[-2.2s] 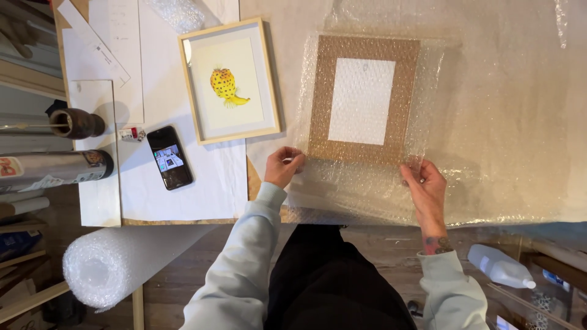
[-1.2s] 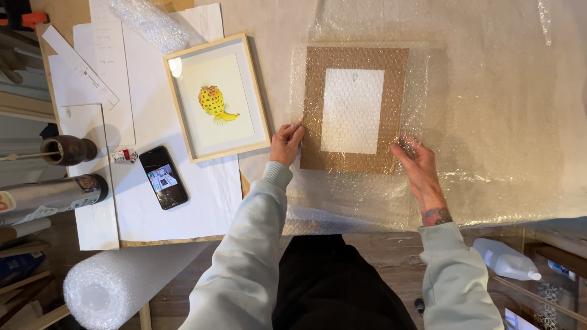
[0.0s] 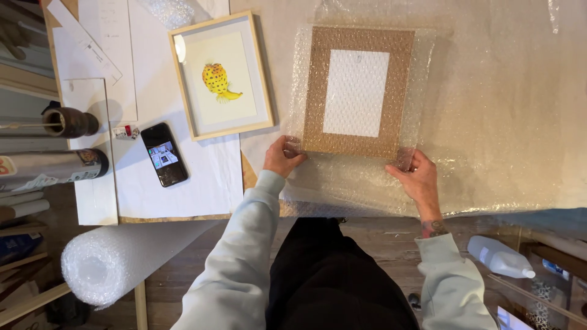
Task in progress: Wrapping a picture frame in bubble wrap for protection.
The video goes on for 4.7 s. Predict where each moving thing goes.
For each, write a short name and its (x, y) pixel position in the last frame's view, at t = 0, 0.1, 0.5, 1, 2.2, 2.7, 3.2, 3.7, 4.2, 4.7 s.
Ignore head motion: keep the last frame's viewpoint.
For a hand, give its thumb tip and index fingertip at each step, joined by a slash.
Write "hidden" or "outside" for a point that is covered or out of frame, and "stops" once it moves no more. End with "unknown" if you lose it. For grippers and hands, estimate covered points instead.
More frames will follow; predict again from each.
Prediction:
left hand: (305, 156)/(297, 144) (306, 155)/(295, 141) (303, 153)/(296, 150) (301, 146)/(298, 144) (298, 151)/(293, 144) (295, 146)/(292, 142) (291, 147)/(287, 134) (320, 127)/(302, 98) (314, 107)/(299, 90) (302, 79)/(299, 88)
right hand: (388, 167)/(398, 153) (387, 165)/(398, 153) (384, 163)/(393, 155) (392, 159)/(399, 151) (395, 153)/(410, 144) (392, 160)/(408, 140) (396, 150)/(418, 138) (385, 136)/(410, 111) (381, 116)/(402, 102) (406, 97)/(404, 101)

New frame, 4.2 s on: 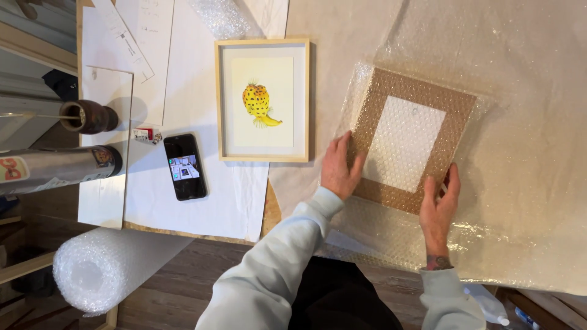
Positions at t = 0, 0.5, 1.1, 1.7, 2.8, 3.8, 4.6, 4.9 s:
bubble wrap sheet: (394, 172) (392, 176) (384, 171) (382, 169) (394, 173) (382, 173) (378, 225) (386, 237)
left hand: (362, 153)/(348, 131) (352, 119)/(346, 124) (348, 117)/(337, 99) (347, 113)/(351, 105) (341, 153)/(334, 135) (303, 239)/(285, 226) (291, 324)/(293, 315) outside/(318, 313)
right hand: (431, 177)/(453, 165) (456, 158)/(449, 158) (447, 156)/(457, 151) (448, 151)/(455, 137) (461, 167)/(472, 156) (414, 273)/(421, 263) outside outside/(490, 328)

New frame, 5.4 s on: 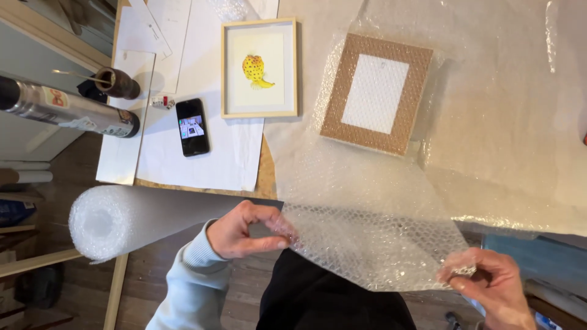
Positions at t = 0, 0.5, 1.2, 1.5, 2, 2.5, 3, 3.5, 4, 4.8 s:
bubble wrap sheet: (365, 174) (363, 175) (354, 170) (357, 160) (353, 140) (353, 140) (366, 149) (377, 152) (373, 155) (370, 150)
left hand: (282, 245)/(290, 238) (270, 289)/(282, 266) (271, 305)/(277, 297) (276, 277)/(279, 270) (278, 207)/(273, 194) (329, 112)/(324, 94) (325, 99)/(324, 94) (326, 96)/(324, 96) (325, 96)/(319, 86) (325, 103)/(326, 95)
right hand: (457, 283)/(455, 265) (410, 318)/(407, 298) (358, 326)/(352, 316) (345, 294)/(348, 287) (384, 259)/(392, 252) (408, 133)/(424, 120) (412, 120)/(422, 111) (415, 118)/(419, 117) (411, 119)/(417, 119) (413, 116)/(420, 109)

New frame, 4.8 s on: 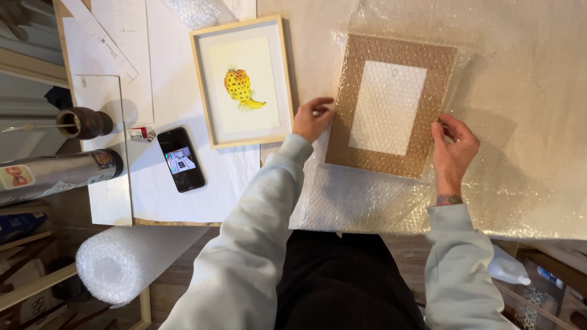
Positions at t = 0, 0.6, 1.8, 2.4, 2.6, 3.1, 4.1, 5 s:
bubble wrap sheet: (380, 142) (378, 141) (364, 137) (364, 135) (445, 105) stops
left hand: (330, 113)/(331, 102) (319, 160)/(315, 150) (318, 141)/(314, 134) (331, 155)/(322, 139) (332, 167)/(326, 140) (409, 209)/(418, 187) outside outside
right hand: (435, 126)/(443, 117) (424, 175)/(430, 164) (430, 159)/(435, 151) (420, 161)/(428, 149) (427, 169)/(440, 150) (468, 292)/(469, 284) outside unknown

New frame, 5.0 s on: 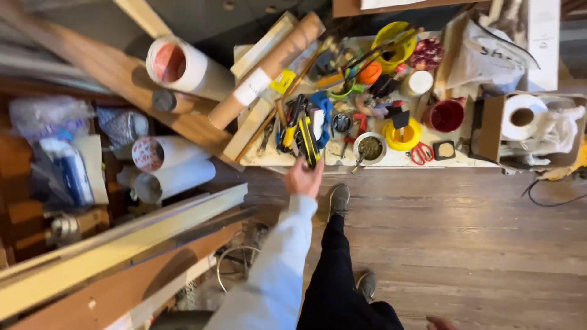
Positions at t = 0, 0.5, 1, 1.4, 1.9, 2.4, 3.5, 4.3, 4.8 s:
yellow and black utility knife: (307, 142) (377, 197) (375, 246) outside outside outside outside hidden hidden
left hand: (321, 161)/(310, 166) (344, 212)/(357, 187) (383, 243)/(393, 268) outside outside outside outside outside outside

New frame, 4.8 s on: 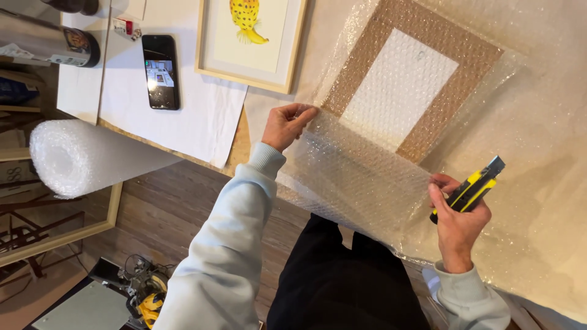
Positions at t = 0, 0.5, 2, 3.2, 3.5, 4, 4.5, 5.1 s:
bubble wrap sheet: (378, 138) (377, 138) (375, 136) (396, 116) (400, 108) (417, 104) (412, 100) (406, 99)
yellow and black utility knife: (469, 190) (466, 190) (461, 191) (441, 220) (409, 211) (328, 183) (291, 166) (291, 165)
left hand: (314, 111)/(315, 111) (313, 109)/(314, 110) (307, 120)/(311, 119) (294, 151)/(299, 150) (292, 156)/(296, 157) (292, 158)/(295, 156) (282, 154)/(286, 153) (275, 153)/(274, 150)
right hand: (433, 188)/(442, 192) (432, 186)/(439, 190) (427, 186)/(434, 191) (412, 219)/(418, 221) (396, 218)/(404, 209) (326, 199)/(332, 177) (296, 179)/(293, 158) (296, 176)/(293, 156)

